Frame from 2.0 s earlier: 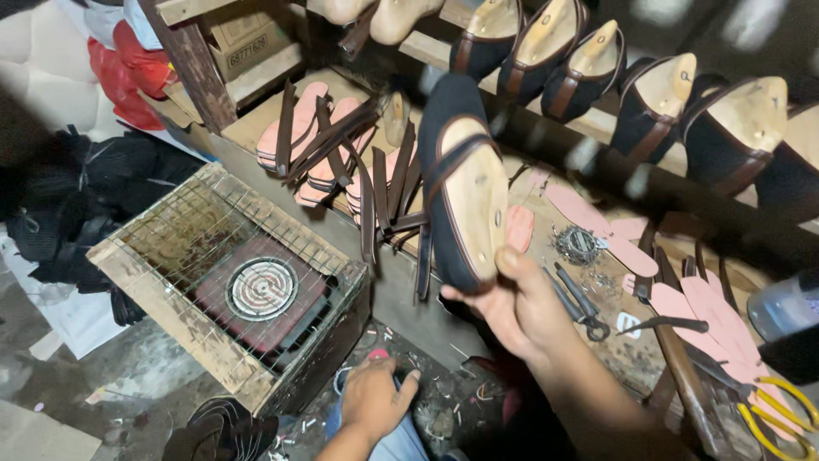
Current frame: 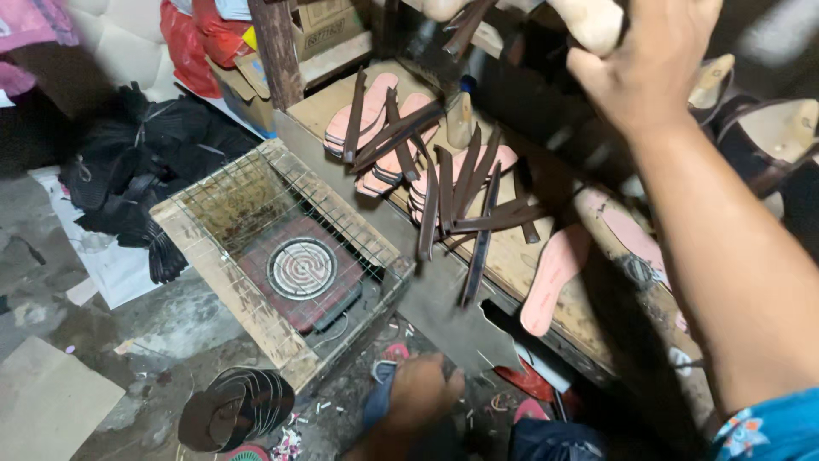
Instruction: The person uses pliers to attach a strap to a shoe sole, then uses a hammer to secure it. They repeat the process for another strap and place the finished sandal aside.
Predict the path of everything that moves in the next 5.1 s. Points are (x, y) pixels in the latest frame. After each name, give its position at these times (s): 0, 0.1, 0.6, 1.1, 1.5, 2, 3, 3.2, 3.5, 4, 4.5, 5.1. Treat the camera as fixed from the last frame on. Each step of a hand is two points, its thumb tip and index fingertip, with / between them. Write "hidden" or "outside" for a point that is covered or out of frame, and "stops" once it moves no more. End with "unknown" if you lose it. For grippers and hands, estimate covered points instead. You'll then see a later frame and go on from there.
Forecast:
bare wooden shoe last: (586, 19) (600, 68) (543, 415) outside outside outside outside outside (497, 452) (483, 444) outside outside
left hand: (462, 372)/(445, 367) (464, 371)/(450, 355) (492, 446)/(503, 387) outside/(548, 458) outside outside/(503, 436) outside/(487, 417) outside/(487, 418) outside/(492, 416) outside/(491, 412) outside/(479, 435) outside/(530, 450)
right hand: (590, 70)/(631, 14) (596, 139)/(644, 93) outside outside outside outside outside outside outside/(535, 441) outside/(508, 420) outside outside/(555, 440)

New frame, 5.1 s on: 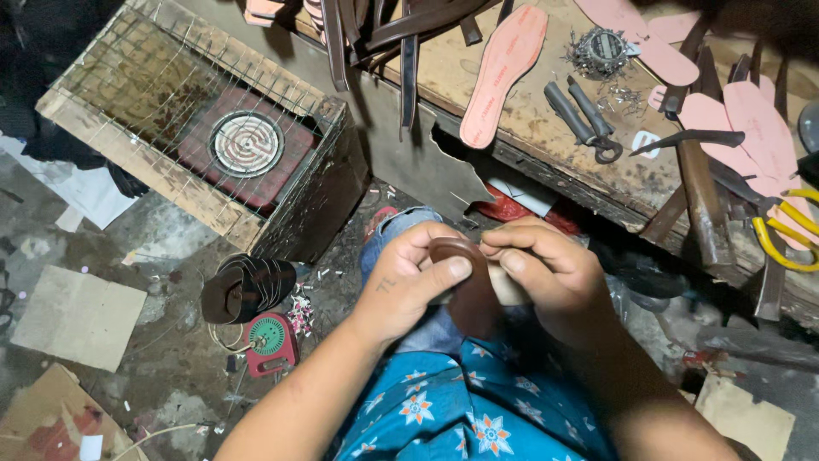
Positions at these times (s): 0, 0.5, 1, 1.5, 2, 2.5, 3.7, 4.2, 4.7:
bare wooden shoe last: (504, 282) (504, 282) (504, 282) (504, 282) (457, 282) (420, 258) (459, 240) (447, 246) (447, 243)
pink insole with brown underside: (468, 289) (476, 320) (480, 336) (470, 318) (508, 273) (499, 261) (471, 262) (456, 270) (456, 268)
left hand: (461, 267)/(466, 253) (471, 280)/(479, 267) (475, 303)/(480, 291) (429, 261)/(434, 234) (447, 309)/(442, 257) (443, 294)/(441, 236) (388, 268)/(397, 244) (369, 277)/(376, 249) (366, 277)/(372, 250)
right hand: (508, 258)/(493, 241) (533, 208)/(520, 226) (496, 292)/(498, 279) (495, 335)/(447, 320) (507, 304)/(509, 250) (475, 296)/(475, 244) (559, 258)/(569, 239) (528, 282)/(534, 275) (525, 280)/(529, 276)

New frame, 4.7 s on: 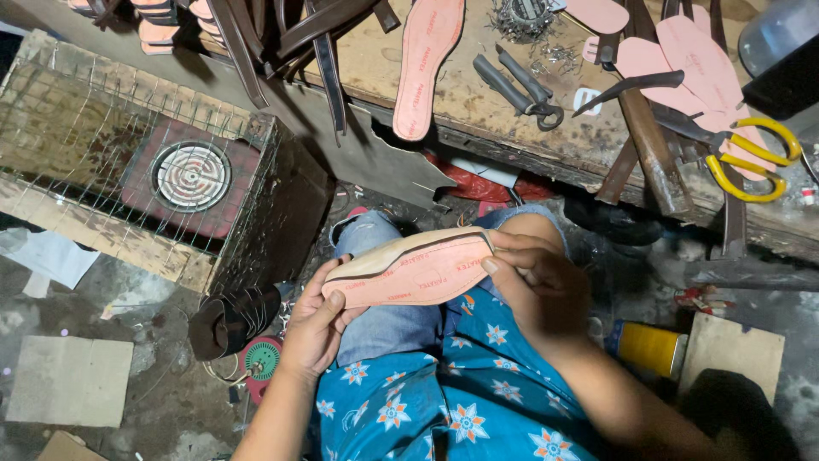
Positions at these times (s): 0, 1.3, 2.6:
bare wooden shoe last: (403, 247) (446, 242) (441, 244)
pink insole with brown underside: (412, 274) (464, 248) (461, 253)
left hand: (338, 291)/(341, 261) (403, 252)/(404, 233) (415, 291)/(407, 243)
right hand: (491, 266)/(495, 262) (444, 285)/(437, 231) (451, 295)/(438, 235)

